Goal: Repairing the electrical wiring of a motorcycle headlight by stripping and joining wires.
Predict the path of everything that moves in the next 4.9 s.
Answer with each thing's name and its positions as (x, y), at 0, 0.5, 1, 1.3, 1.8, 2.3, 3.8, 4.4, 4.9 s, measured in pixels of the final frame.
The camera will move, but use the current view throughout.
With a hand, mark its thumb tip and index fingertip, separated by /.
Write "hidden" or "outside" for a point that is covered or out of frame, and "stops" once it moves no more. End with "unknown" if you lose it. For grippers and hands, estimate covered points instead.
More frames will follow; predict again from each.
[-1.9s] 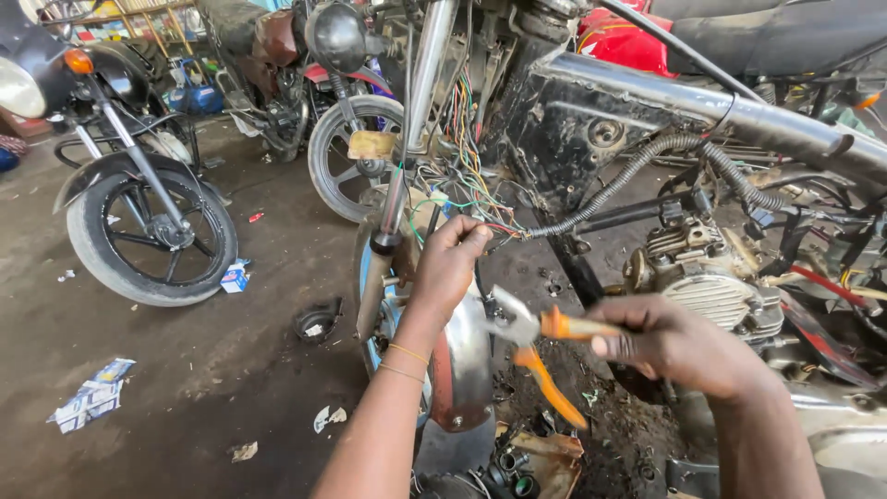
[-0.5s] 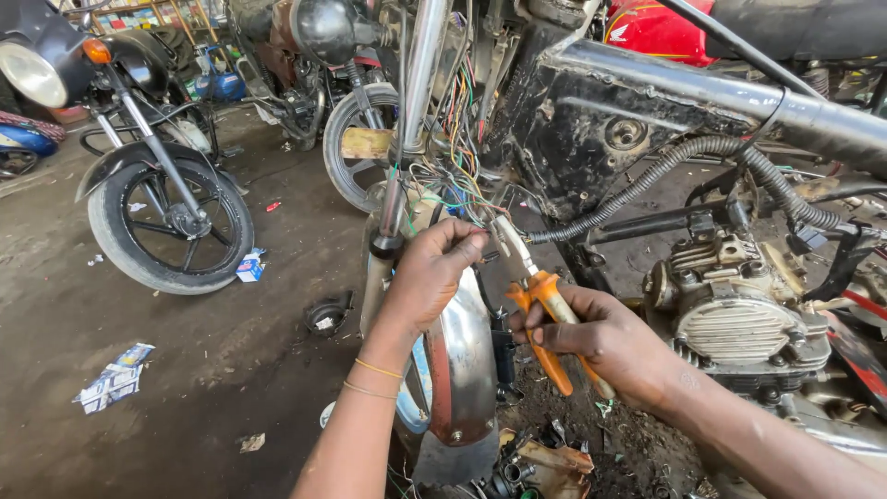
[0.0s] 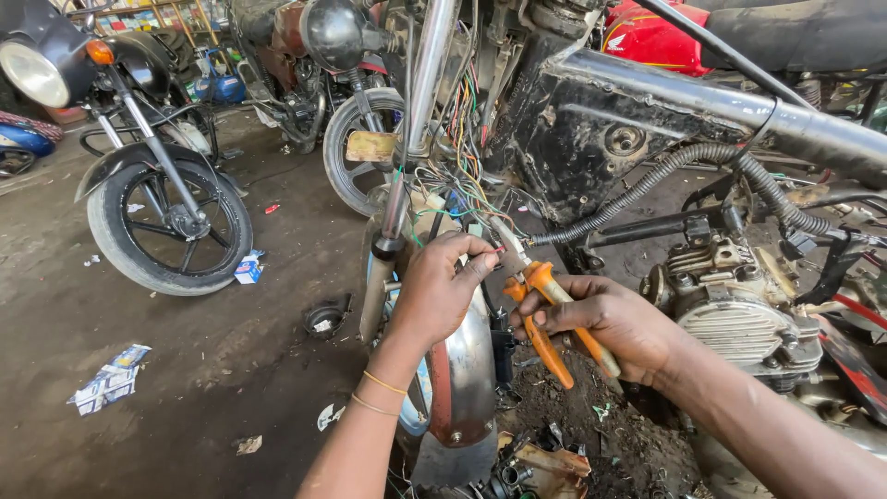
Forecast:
orange-handled pliers: (534, 280) (513, 282) (537, 279) (542, 273) (552, 268) (547, 265) (594, 291) outside (599, 495)
red and black harness wire ends: (500, 251) (506, 242) (516, 249) (509, 251) (511, 248) (515, 240) (511, 235) (511, 241) (530, 246)
left hand: (492, 255)/(495, 256) (492, 253)/(500, 262) (500, 251)/(503, 274) (500, 245)/(494, 262) (494, 240)/(485, 256) (498, 248)/(491, 262) (489, 237)/(497, 260) (506, 261)/(496, 247) (504, 265)/(517, 251)
right hand: (532, 326)/(518, 315) (529, 322)/(539, 311) (509, 314)/(535, 321) (510, 303)/(525, 313) (523, 292)/(518, 302) (515, 307)/(534, 303) (564, 333)/(586, 350) outside unknown

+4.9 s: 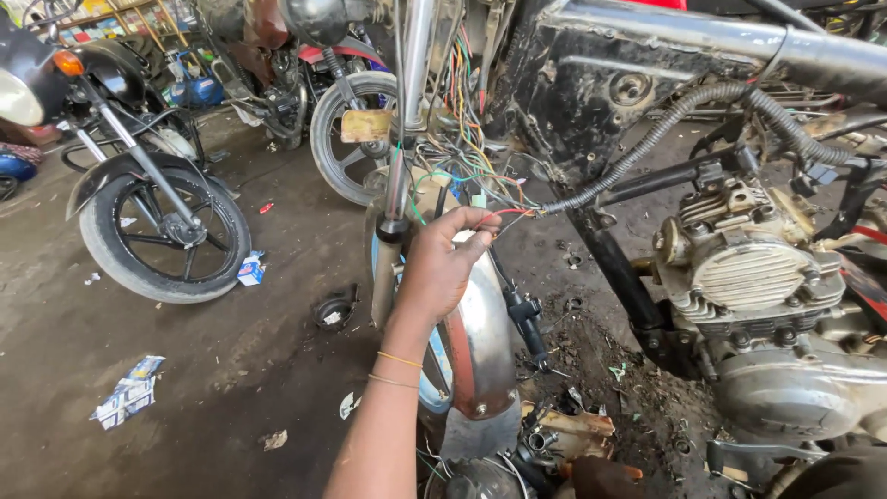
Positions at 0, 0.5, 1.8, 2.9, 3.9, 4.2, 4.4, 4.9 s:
red and black harness wire ends: (513, 213) (505, 209) (499, 205) (495, 209) (500, 222) (498, 209) stops
green wire: (414, 201) (414, 201) (414, 201) (414, 201) (414, 201) (414, 201) (413, 171) (442, 148)
left hand: (487, 235)/(499, 220) (492, 235)/(489, 229) (375, 211)/(380, 208) (480, 222)/(469, 238) (481, 238)/(486, 231) (404, 198)/(391, 198) (425, 204)/(423, 227) (447, 193)/(444, 204)

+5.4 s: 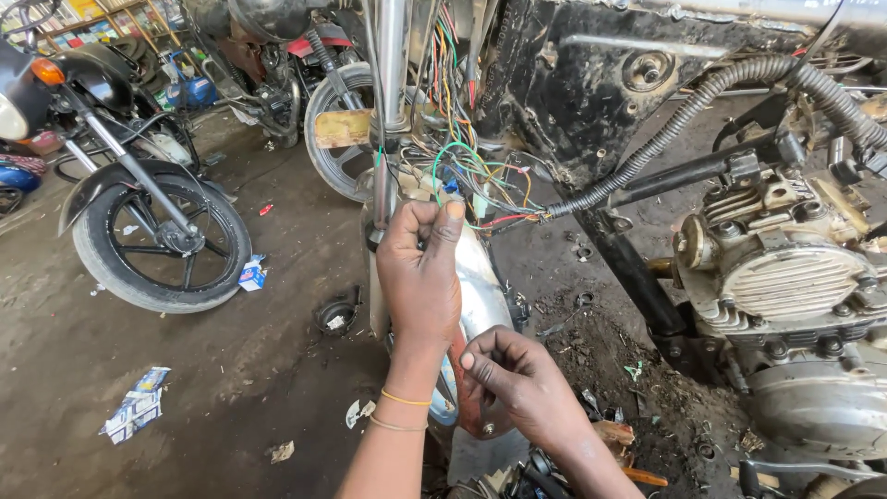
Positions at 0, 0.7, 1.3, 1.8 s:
green wire: (439, 164) (450, 165) (444, 166) (364, 236)
left hand: (453, 207)/(449, 232) (463, 210)/(457, 234) (438, 213)/(440, 254) (388, 197)/(397, 204)
right hand: (464, 356)/(468, 371) (465, 361)/(471, 374) (484, 323)/(486, 342) (449, 239)/(451, 258)

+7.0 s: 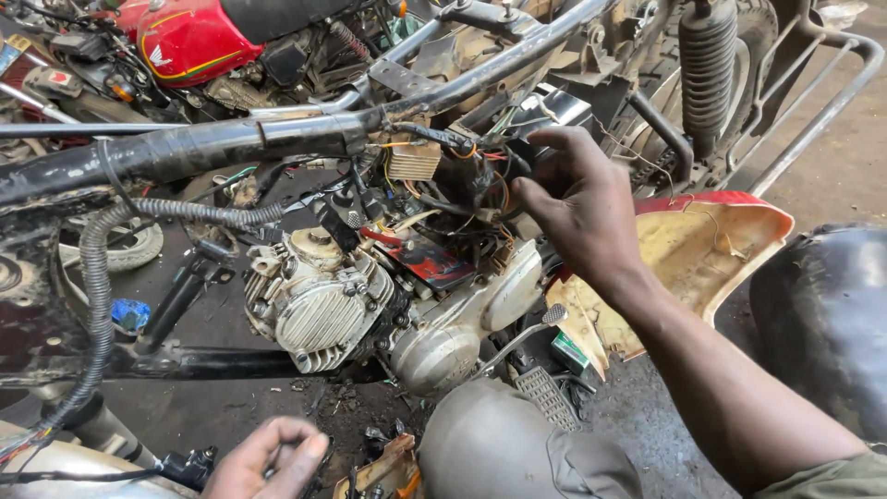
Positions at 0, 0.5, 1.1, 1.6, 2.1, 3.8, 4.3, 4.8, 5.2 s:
right hand: (521, 186)/(530, 142) (528, 200)/(522, 178) (539, 199)/(528, 180) (538, 198)/(529, 178) (526, 206)/(528, 174) unknown

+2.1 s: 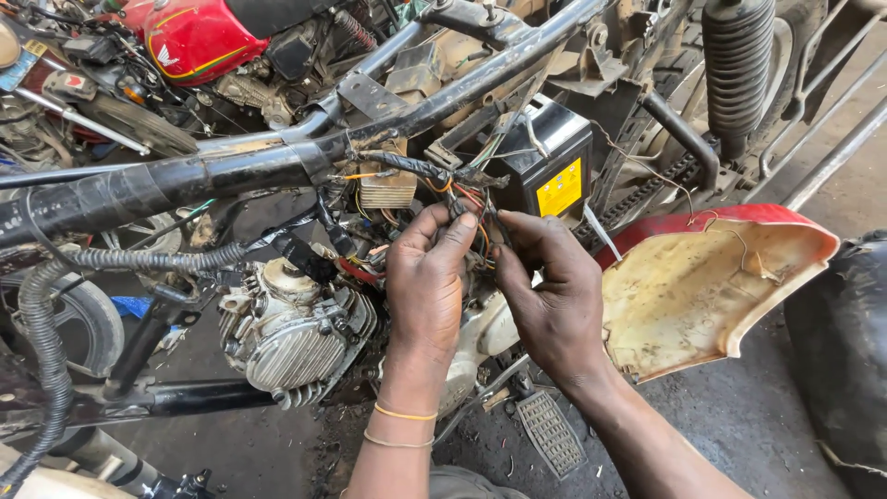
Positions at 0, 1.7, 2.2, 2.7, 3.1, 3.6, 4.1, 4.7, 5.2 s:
left hand: (478, 213)/(480, 203) (426, 266)/(427, 267) outside/(66, 482) outside outside outside outside outside outside

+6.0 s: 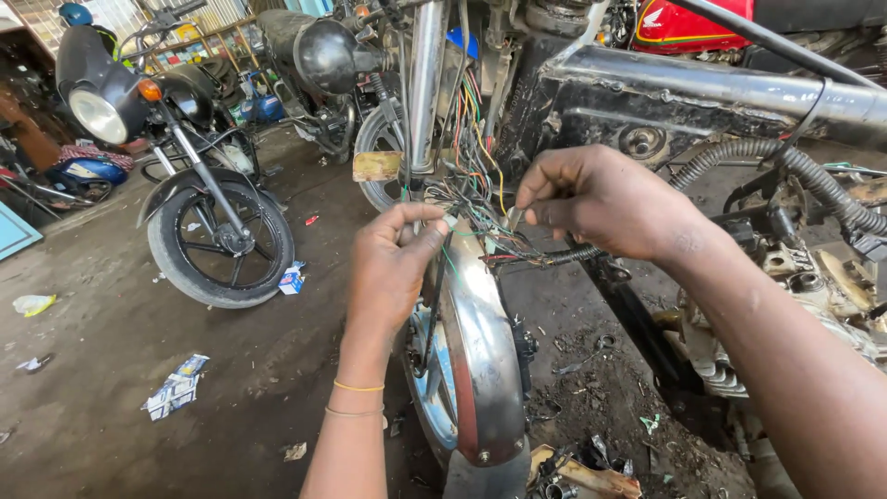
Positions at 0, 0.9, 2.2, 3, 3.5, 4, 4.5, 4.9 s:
green wire: (450, 261) hidden (453, 318) (507, 75) (534, 96) (530, 91) (556, 83) (575, 82)
left hand: (442, 228)/(442, 214) (479, 252)/(487, 247) (482, 233)/(472, 240) (449, 164)/(450, 149) (452, 172)/(451, 166) (460, 172)/(456, 145) (463, 157)/(452, 155) (444, 167)/(456, 147)
right hand: (534, 218)/(518, 216) (505, 244)/(498, 245) (454, 300)/(473, 284) (519, 88)/(526, 98) (543, 107)/(551, 115) (546, 105)/(556, 117) (554, 101)/(569, 113) (563, 100)/(579, 117)

